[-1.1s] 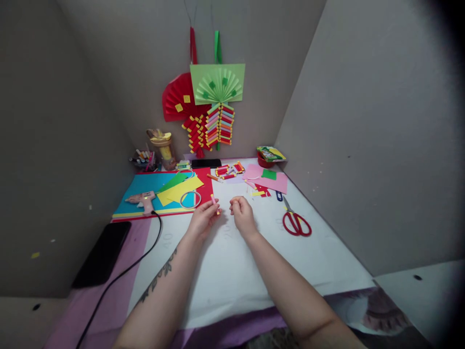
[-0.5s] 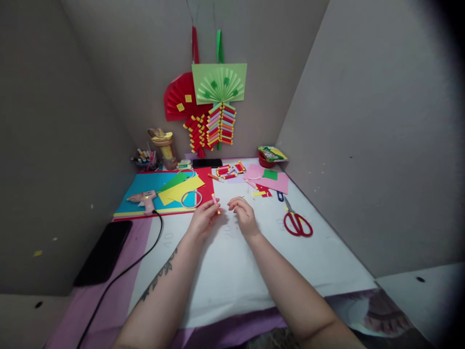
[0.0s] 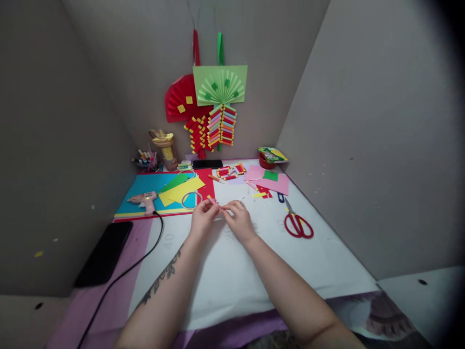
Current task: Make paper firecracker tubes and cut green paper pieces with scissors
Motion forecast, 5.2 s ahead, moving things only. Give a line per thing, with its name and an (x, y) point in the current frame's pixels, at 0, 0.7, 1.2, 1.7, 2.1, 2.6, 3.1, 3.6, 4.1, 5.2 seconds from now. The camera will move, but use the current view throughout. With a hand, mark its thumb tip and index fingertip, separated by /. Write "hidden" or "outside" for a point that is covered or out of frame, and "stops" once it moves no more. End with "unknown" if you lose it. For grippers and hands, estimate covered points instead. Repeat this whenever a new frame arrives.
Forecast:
pink paper tube with yellow band: (214, 204) (216, 205) (212, 202) (217, 204) (215, 204) (213, 202) (220, 206) (223, 207) stops
left hand: (219, 204)/(216, 203) (221, 206)/(218, 206) (218, 203)/(214, 199) (223, 206)/(220, 202) (220, 205)/(216, 202) (220, 204)/(216, 203) (223, 204)/(226, 205) (224, 206)/(222, 216) (226, 207)/(226, 217) (228, 209)/(227, 218)
right hand: (224, 210)/(221, 209) (226, 209)/(224, 214) (228, 208)/(227, 210) (224, 209)/(225, 212) (226, 209)/(225, 210) (232, 208)/(231, 211) (233, 203)/(231, 202) stops

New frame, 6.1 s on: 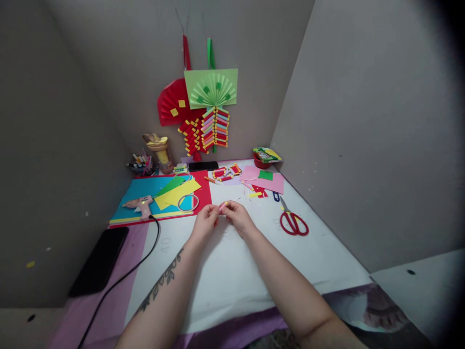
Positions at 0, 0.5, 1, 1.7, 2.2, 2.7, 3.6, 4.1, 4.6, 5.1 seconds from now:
right hand: (221, 208)/(222, 209) (220, 209)/(223, 208) (228, 202)/(229, 203) (240, 196)/(237, 205) (233, 200)/(236, 204) (227, 203)/(229, 201) (230, 203)/(231, 199) (228, 203)/(227, 201) (232, 199)/(231, 199) (234, 201)/(233, 201)

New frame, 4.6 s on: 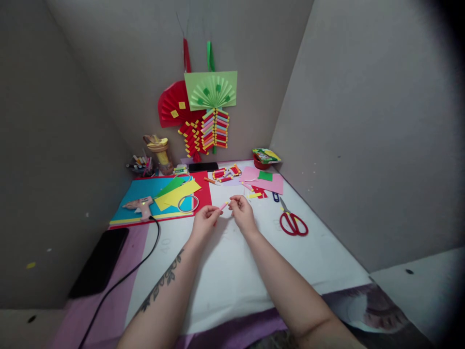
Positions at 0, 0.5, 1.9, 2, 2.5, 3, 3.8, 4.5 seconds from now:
right hand: (232, 200)/(231, 199) (234, 202)/(233, 202) (227, 207)/(228, 211) (228, 207)/(228, 209) (230, 204)/(232, 198) (236, 201)/(232, 201) (228, 205)/(229, 205) (226, 205)/(226, 205)

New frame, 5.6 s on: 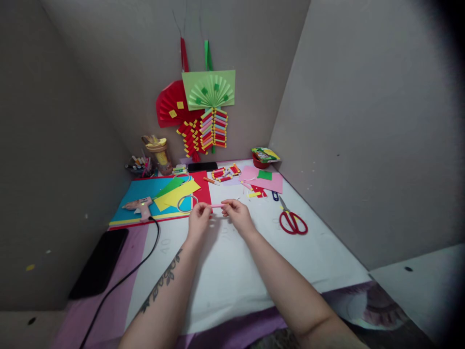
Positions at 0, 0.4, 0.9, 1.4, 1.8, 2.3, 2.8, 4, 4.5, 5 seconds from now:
pink paper tube with yellow band: (217, 207) (217, 206) (206, 198) (192, 198) (187, 197) (190, 196) (201, 197) (217, 205) (225, 176) (219, 171)
left hand: (210, 206)/(209, 209) (210, 206)/(207, 209) (201, 202)/(199, 200) (188, 201)/(185, 201) (183, 200)/(182, 200) (186, 200)/(185, 199) (196, 201)/(194, 199) (212, 206)/(210, 205) (211, 205)/(209, 198) (213, 207)/(214, 200)
right hand: (224, 204)/(223, 204) (224, 204)/(223, 204) (228, 204)/(224, 197) (236, 217)/(240, 204) (190, 243)/(189, 222) (196, 251)/(197, 227) (227, 217)/(230, 201) (225, 202)/(225, 202) (228, 175)/(230, 175) (225, 168)/(224, 168)

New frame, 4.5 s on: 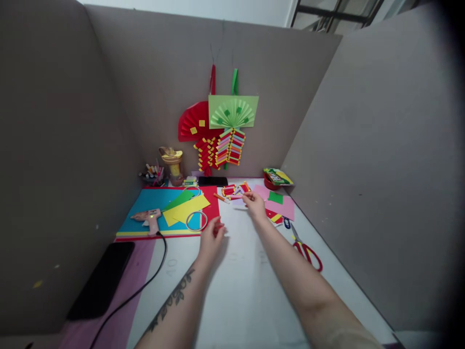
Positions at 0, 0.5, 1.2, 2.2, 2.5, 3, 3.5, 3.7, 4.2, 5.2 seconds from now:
pink paper tube with yellow band: (238, 197) (230, 188) hidden hidden hidden hidden hidden hidden hidden hidden
light green paper sheet: hidden hidden hidden (196, 226) hidden hidden hidden hidden hidden (197, 216)
thin white tape roll: (196, 221) (196, 221) (194, 221) (182, 215) (180, 215) (182, 219) (183, 220) (182, 219) (183, 220) (180, 217)
left hand: (223, 228)/(220, 218) (225, 229)/(226, 222) (205, 229)/(209, 220) (188, 218)/(187, 212) (183, 216)/(183, 210) (192, 224)/(193, 224) (191, 224)/(189, 226) (191, 221)/(190, 227) (188, 222)/(189, 229) (181, 218)/(184, 219)
right hand: (242, 196)/(243, 196) (236, 186)/(235, 186) (208, 205)/(205, 203) (206, 212)/(205, 213) (199, 226)/(201, 219) (202, 221)/(204, 216) (193, 223)/(194, 217) (193, 223)/(194, 216) (193, 226)/(195, 217) (191, 222)/(197, 213)

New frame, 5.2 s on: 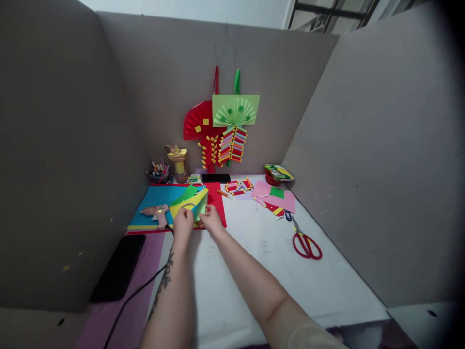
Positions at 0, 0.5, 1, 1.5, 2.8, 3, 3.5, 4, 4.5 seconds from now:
light green paper sheet: (203, 209) (201, 195) (198, 201) (204, 192) (256, 279) (250, 285) (246, 269) (243, 313) (235, 318)
thin white tape roll: (187, 209) (178, 212) (173, 213) hidden (176, 219) stops
yellow paper piece: (190, 202) (182, 205) (184, 201) (170, 185) (192, 209) stops
blue paper sheet: (162, 201) (156, 203) (156, 203) (156, 201) (168, 210) stops
left hand: (188, 211)/(191, 212) (198, 218)/(195, 203) (185, 217)/(186, 209) (175, 212)/(174, 213) (220, 318)/(227, 315) (214, 344)/(220, 319) (201, 284)/(194, 302) (166, 283)/(172, 269) (204, 301)/(201, 283)
right hand: (197, 214)/(203, 206) (199, 212)/(194, 205) (197, 210)/(191, 203) (227, 188)/(221, 181) (319, 305)/(310, 299) (306, 298)/(302, 297) (288, 262)/(287, 252) (295, 329)/(277, 331) outside

